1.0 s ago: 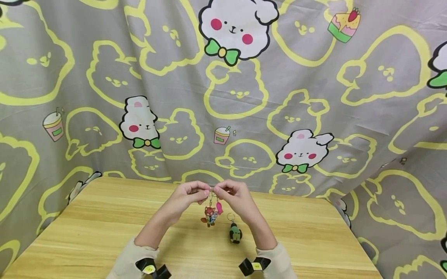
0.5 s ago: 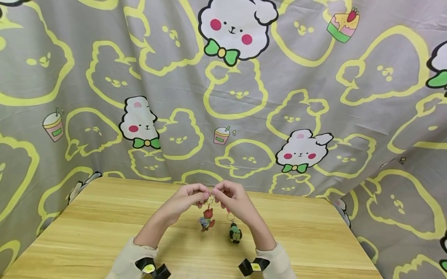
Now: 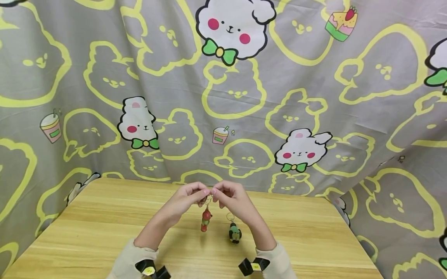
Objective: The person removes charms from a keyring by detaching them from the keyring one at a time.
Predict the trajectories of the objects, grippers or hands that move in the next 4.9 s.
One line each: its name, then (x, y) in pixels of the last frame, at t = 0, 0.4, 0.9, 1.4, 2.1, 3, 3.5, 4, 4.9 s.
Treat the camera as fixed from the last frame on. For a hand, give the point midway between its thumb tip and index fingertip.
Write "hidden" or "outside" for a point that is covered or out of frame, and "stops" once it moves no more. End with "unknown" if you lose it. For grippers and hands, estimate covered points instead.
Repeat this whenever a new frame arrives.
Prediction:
red fox charm with keyring: (206, 219) (207, 208) (210, 218) (210, 217) (209, 219) (210, 210) (208, 207) (204, 212) (197, 205)
left hand: (209, 195) (206, 188) (211, 196) (209, 193) (209, 195) (210, 191) (209, 189) (206, 193) (199, 188)

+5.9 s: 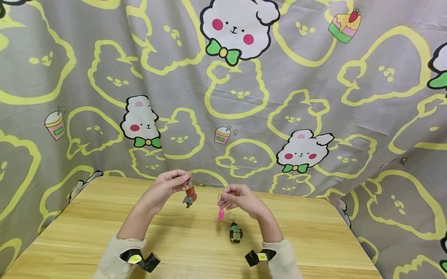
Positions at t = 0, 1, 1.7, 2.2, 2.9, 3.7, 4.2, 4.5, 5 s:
small pink charm: (221, 214) (214, 228) (215, 235) (218, 236) (217, 233) stops
right hand: (221, 198) (214, 212) (212, 221) (215, 222) (217, 218) stops

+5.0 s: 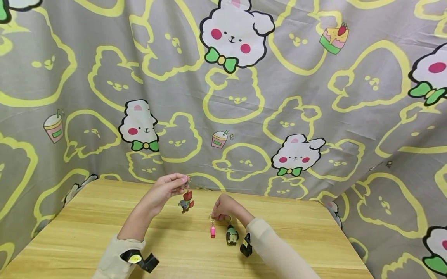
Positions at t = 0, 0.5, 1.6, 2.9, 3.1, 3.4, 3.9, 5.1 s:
red fox charm with keyring: (186, 201) (188, 202) (189, 202) (192, 204) (194, 206) (196, 207) (200, 208) (217, 209)
left hand: (188, 182) (188, 182) (189, 184) (193, 187) (195, 188) (197, 190) (201, 191) (206, 197)
right hand: (213, 219) (213, 219) (213, 220) (212, 216) (207, 204) (201, 195) (200, 198) (209, 195)

